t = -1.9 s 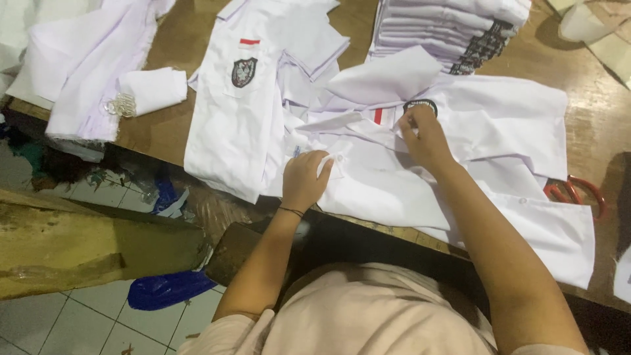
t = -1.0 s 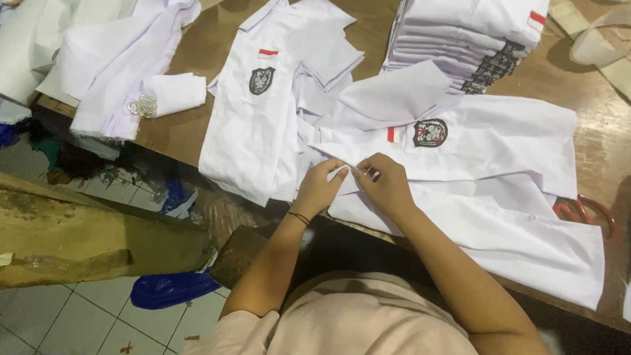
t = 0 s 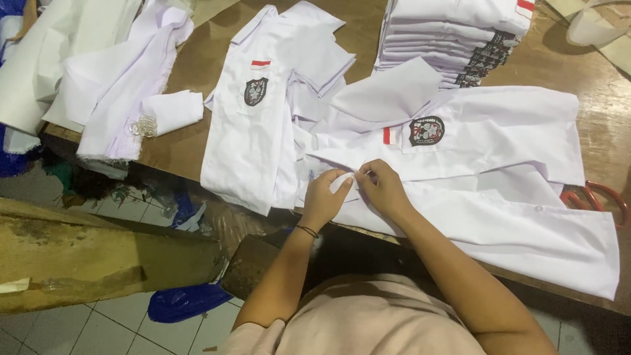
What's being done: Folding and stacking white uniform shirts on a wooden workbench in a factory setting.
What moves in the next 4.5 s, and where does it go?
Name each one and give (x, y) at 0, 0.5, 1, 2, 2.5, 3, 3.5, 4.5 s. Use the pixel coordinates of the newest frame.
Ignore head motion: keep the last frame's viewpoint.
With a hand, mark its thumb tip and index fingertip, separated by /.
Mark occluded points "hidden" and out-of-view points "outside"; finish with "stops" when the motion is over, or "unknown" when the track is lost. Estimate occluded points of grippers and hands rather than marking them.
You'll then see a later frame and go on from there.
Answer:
left hand: (351, 178)/(347, 175) (351, 176)/(353, 175) (349, 175)/(352, 174) (351, 172)/(349, 176) (356, 171)/(357, 162) (348, 181)/(341, 170) (350, 178)/(346, 177) (353, 173)/(351, 175)

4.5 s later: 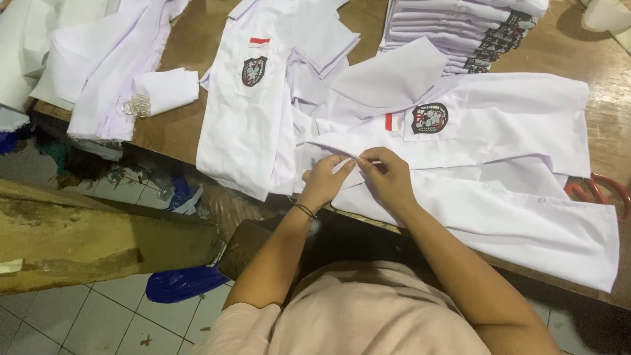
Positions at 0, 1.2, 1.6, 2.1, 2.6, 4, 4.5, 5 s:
left hand: (354, 159)/(351, 161) (358, 158)/(357, 143) (358, 153)/(354, 155) (359, 150)/(353, 157) (350, 149)/(349, 154) (348, 159)/(351, 157) (377, 162)/(390, 160) (396, 161)/(399, 159)
right hand: (359, 160)/(359, 158) (361, 159)/(360, 161) (366, 157)/(363, 160) (364, 157)/(362, 160) (361, 156)/(360, 154) (383, 172)/(384, 168) (407, 173)/(413, 175) (403, 176)/(404, 175)

